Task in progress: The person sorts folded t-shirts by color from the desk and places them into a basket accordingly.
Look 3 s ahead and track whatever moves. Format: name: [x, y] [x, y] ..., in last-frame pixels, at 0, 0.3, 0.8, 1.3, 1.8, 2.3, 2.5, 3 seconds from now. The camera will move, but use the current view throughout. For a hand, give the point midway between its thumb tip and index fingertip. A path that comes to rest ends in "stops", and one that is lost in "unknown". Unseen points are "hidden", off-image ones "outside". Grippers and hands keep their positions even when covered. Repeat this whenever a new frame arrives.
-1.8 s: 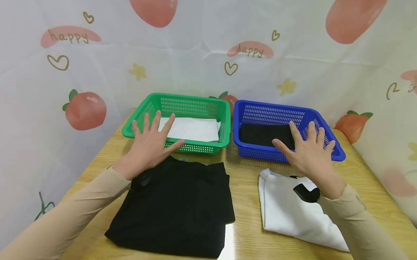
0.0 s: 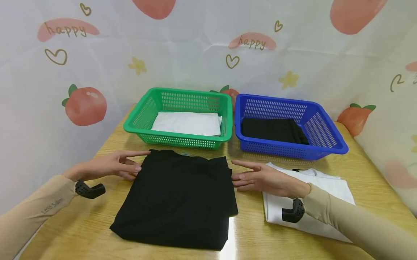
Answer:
folded black t-shirt: [180, 197] [180, 197] [180, 196] [180, 196] [195, 192] [216, 174] [228, 164] [266, 128]
left hand: [139, 162] [143, 165] [147, 166] [148, 167] [158, 160] [174, 144] [186, 134] [226, 95]
right hand: [236, 170] [231, 171] [220, 171] [219, 176] [236, 171] [264, 159] [279, 152] [321, 114]

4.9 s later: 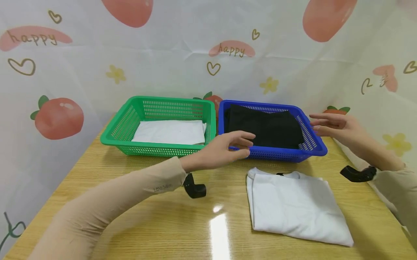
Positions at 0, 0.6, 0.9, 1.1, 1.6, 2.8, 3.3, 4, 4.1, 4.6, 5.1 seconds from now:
folded white t-shirt: [295, 205] [295, 205] [295, 205] [295, 205] [296, 206] [280, 199] [261, 189] [214, 144] [206, 140] [178, 121] [171, 126]
left hand: [251, 145] [250, 184] [255, 187] [256, 187] [261, 191] [242, 184] [219, 174] [172, 132] [165, 127] [148, 105] [143, 113]
right hand: [315, 123] [342, 176] [342, 187] [338, 189] [327, 195] [312, 184] [297, 173] [253, 127] [242, 123] [208, 109] [199, 117]

